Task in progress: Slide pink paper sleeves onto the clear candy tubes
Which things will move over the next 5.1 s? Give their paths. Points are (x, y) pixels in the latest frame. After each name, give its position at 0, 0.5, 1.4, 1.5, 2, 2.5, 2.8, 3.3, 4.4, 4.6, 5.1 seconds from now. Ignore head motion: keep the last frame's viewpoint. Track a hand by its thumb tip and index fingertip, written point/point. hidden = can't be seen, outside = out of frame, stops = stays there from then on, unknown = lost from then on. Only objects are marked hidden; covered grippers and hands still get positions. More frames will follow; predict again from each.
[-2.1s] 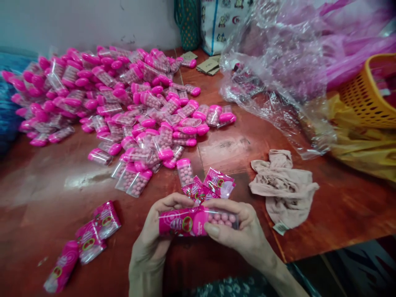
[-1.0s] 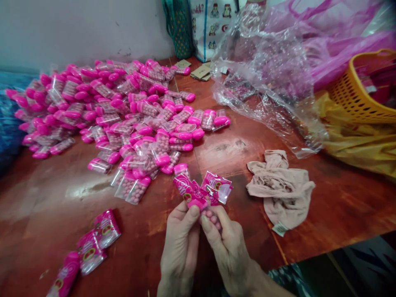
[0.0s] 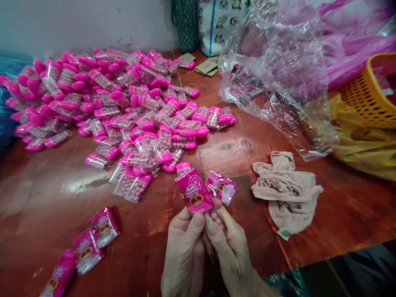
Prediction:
clear candy tube with pink cap: (212, 218) (211, 218) (215, 217) (217, 215) (214, 217) (205, 213) (222, 214) (214, 217) (205, 212) (212, 213) (205, 212)
pink printed sleeve: (195, 192) (199, 189) (231, 196) (237, 194) (226, 195) (222, 192) (225, 179) (212, 185) (194, 190) (202, 190) (195, 190)
left hand: (204, 212)/(205, 206) (209, 213)/(210, 203) (221, 224)/(223, 210) (224, 226)/(224, 210) (217, 218)/(219, 209) (211, 212)/(203, 202) (213, 217)/(214, 205) (201, 211)/(204, 200) (199, 199)/(208, 198) (202, 201)/(215, 199) (194, 203)/(203, 198)
right hand: (205, 220)/(200, 222) (209, 214)/(203, 222) (211, 209)/(212, 214) (216, 206)/(215, 208) (207, 216)/(208, 214) (211, 209)/(206, 225) (226, 195)/(218, 205) (216, 197)/(209, 218) (207, 219)/(201, 221) (207, 226)/(204, 214) (205, 217)/(203, 227)

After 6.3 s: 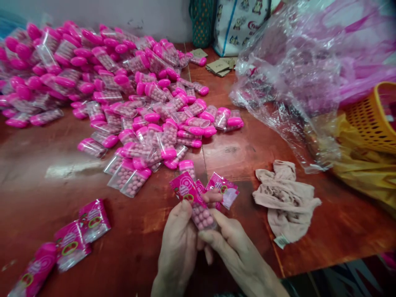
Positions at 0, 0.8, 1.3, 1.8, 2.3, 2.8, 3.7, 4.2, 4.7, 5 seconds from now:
clear candy tube with pink cap: (200, 213) (209, 211) hidden hidden hidden hidden hidden hidden hidden hidden
pink printed sleeve: (187, 191) (202, 201) hidden hidden hidden hidden hidden hidden hidden hidden
clear candy tube with pink cap: (187, 168) (187, 168) (187, 168) (187, 168) (187, 168) (187, 168) (187, 168) (187, 168) (189, 172) (202, 199)
pink printed sleeve: (223, 189) (223, 189) (223, 189) (223, 189) (225, 186) (220, 193) (211, 199) (180, 221) (152, 214) (145, 208)
left hand: (193, 202)/(210, 198) (208, 212)/(223, 216) unknown
right hand: (201, 227)/(197, 235) (202, 220)/(193, 225) (289, 205)/(284, 185) (271, 182)/(268, 178) (229, 187)/(232, 190) (235, 195)/(229, 193) (219, 209)/(211, 222) (202, 190)/(196, 208) (189, 183)/(192, 173) (194, 217)/(197, 197)

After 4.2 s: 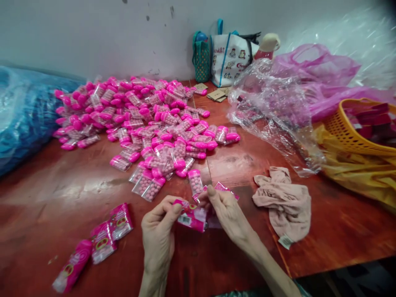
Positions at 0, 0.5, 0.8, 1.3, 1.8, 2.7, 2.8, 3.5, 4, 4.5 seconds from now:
clear candy tube with pink cap: (196, 182) (196, 180) (206, 199) (200, 213) (200, 207) (201, 204) (202, 205) (202, 205) (203, 203) (202, 199)
pink printed sleeve: (191, 215) (169, 209) (163, 205) (171, 205) (177, 192) (177, 184) (180, 185) (174, 189) (180, 187) (184, 185)
left hand: (181, 205)/(179, 217) (154, 207)/(155, 210) (148, 206)/(150, 206) (161, 202)/(160, 206) (186, 193)/(186, 188) (181, 189)/(191, 186) (183, 189)/(195, 188) (184, 195)/(195, 190) (188, 197)/(194, 196) (186, 193)/(195, 188)
right hand: (207, 189)/(203, 207) (197, 188)/(198, 180) (201, 208)/(203, 195) (198, 226)/(197, 207) (203, 218)/(201, 199) (203, 216)/(205, 194) (203, 217)/(205, 195) (204, 216)/(203, 195) (204, 215)/(206, 191) (201, 210)/(204, 190)

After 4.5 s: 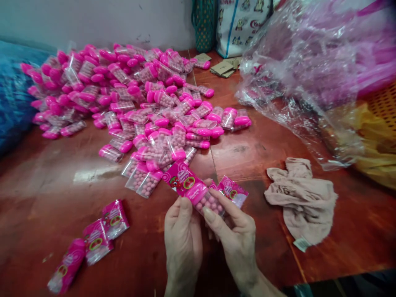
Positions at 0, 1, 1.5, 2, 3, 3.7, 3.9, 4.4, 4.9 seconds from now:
clear candy tube with pink cap: (206, 200) (213, 208) (218, 208) (220, 206) (216, 205) (214, 212) (213, 207) (196, 217) (164, 227)
pink printed sleeve: (184, 182) (211, 177) (221, 180) (227, 183) (228, 189) (200, 188) (204, 193) (190, 211) (161, 223)
left hand: (187, 195)/(197, 187) (215, 205)/(217, 197) (220, 203)/(215, 194) (218, 202)/(218, 192) (225, 207)/(213, 189) (207, 198)/(212, 209) (210, 201)/(219, 215) (192, 218)/(197, 222) unknown
right hand: (206, 213)/(210, 190) (218, 195)/(206, 194) (224, 194)/(216, 206) (221, 208)/(215, 209) (220, 197)/(216, 215) (208, 222)/(210, 233) (210, 216)/(212, 231) (195, 229)/(198, 241) (261, 189)/(259, 186)

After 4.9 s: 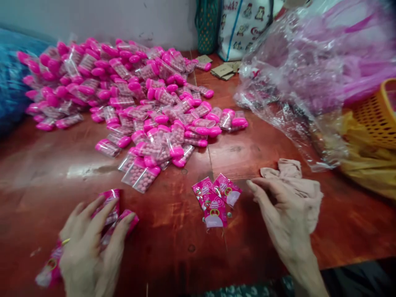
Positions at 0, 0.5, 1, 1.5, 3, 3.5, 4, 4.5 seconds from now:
clear candy tube with pink cap: (159, 222) (117, 235) stops
pink printed sleeve: (156, 218) (119, 233) stops
pink printed sleeve: (227, 190) (227, 190) (231, 184) (217, 197) (200, 195) (194, 198) (195, 207) (179, 208)
right hand: (254, 186)/(252, 183) (273, 187)/(272, 187) (235, 191)/(239, 194) (223, 197)/(218, 200) (200, 198)/(196, 205) (202, 196)/(195, 196) (202, 196)/(200, 210) (194, 200)/(188, 204)

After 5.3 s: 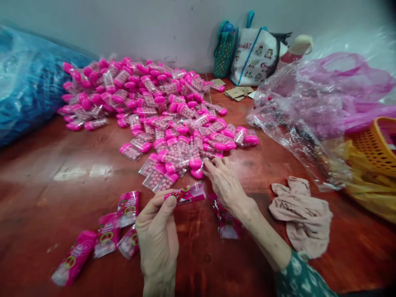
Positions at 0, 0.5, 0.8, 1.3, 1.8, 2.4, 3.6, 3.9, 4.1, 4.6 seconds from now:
pink printed sleeve: (187, 195) (178, 191) (185, 190) (193, 195) (183, 187) (181, 187) (182, 194) (187, 188) (185, 190) (188, 184)
clear candy tube with pink cap: (201, 168) (203, 175) (223, 184) (224, 196) (214, 204) (211, 206) (212, 208) (211, 208) (209, 209) (207, 209)
left hand: (173, 198)/(165, 199) (163, 192)/(160, 195) (173, 194)/(165, 195) (185, 196)/(181, 194) (192, 190)/(178, 176) (195, 194)/(196, 188) (195, 199)/(199, 187) (203, 195)/(212, 190) (201, 195)/(210, 190) (206, 197)/(216, 190)
right hand: (208, 173)/(201, 166) (206, 183)/(206, 171) (219, 192)/(230, 187) (221, 207)/(224, 193) (208, 212)/(219, 196) (206, 213)/(215, 200) (206, 215)/(210, 195) (205, 216)/(208, 199) (202, 216)/(203, 201) (203, 216)/(201, 210)

